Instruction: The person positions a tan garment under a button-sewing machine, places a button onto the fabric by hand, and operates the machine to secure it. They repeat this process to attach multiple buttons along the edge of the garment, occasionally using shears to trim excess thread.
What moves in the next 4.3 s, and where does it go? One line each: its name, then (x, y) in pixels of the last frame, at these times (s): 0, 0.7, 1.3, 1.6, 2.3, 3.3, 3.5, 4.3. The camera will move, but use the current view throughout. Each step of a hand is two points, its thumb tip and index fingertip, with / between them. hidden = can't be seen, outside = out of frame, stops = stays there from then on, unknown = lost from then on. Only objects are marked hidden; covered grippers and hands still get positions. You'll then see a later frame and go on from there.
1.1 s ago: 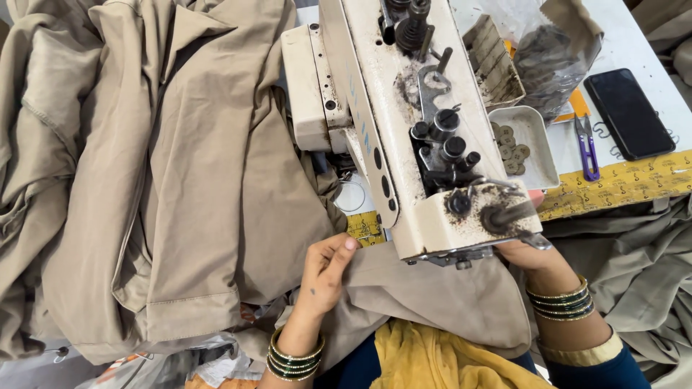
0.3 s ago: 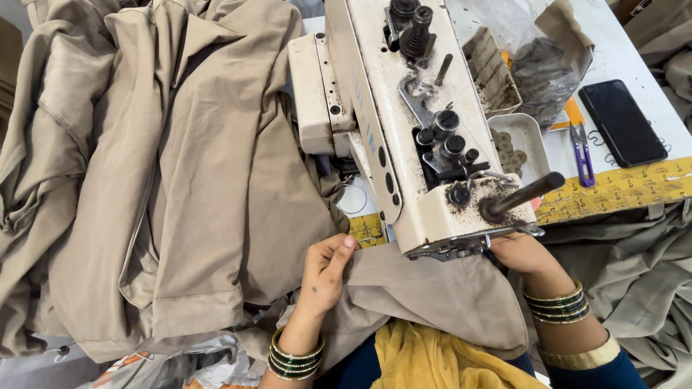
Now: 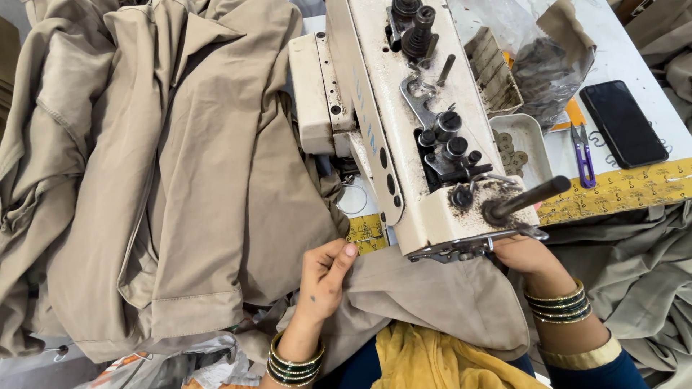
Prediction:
tan garment with buttons along its edge: (427, 292) (428, 296) (432, 308) (430, 319) (414, 354) (398, 341) (397, 339) (380, 331)
left hand: (352, 247)/(342, 270) (349, 249)/(349, 272) (393, 304)/(364, 322) (386, 316)/(361, 337) (365, 362)/(346, 327) (347, 341)/(342, 338) (347, 339)/(342, 337) (295, 345)/(289, 313)
right hand: (488, 243)/(471, 234) (478, 242)/(467, 236) (486, 286)/(493, 289) (494, 307)/(509, 305) (447, 311)/(439, 297) (415, 271)/(410, 252) (411, 270)/(411, 253) (405, 323)/(402, 307)

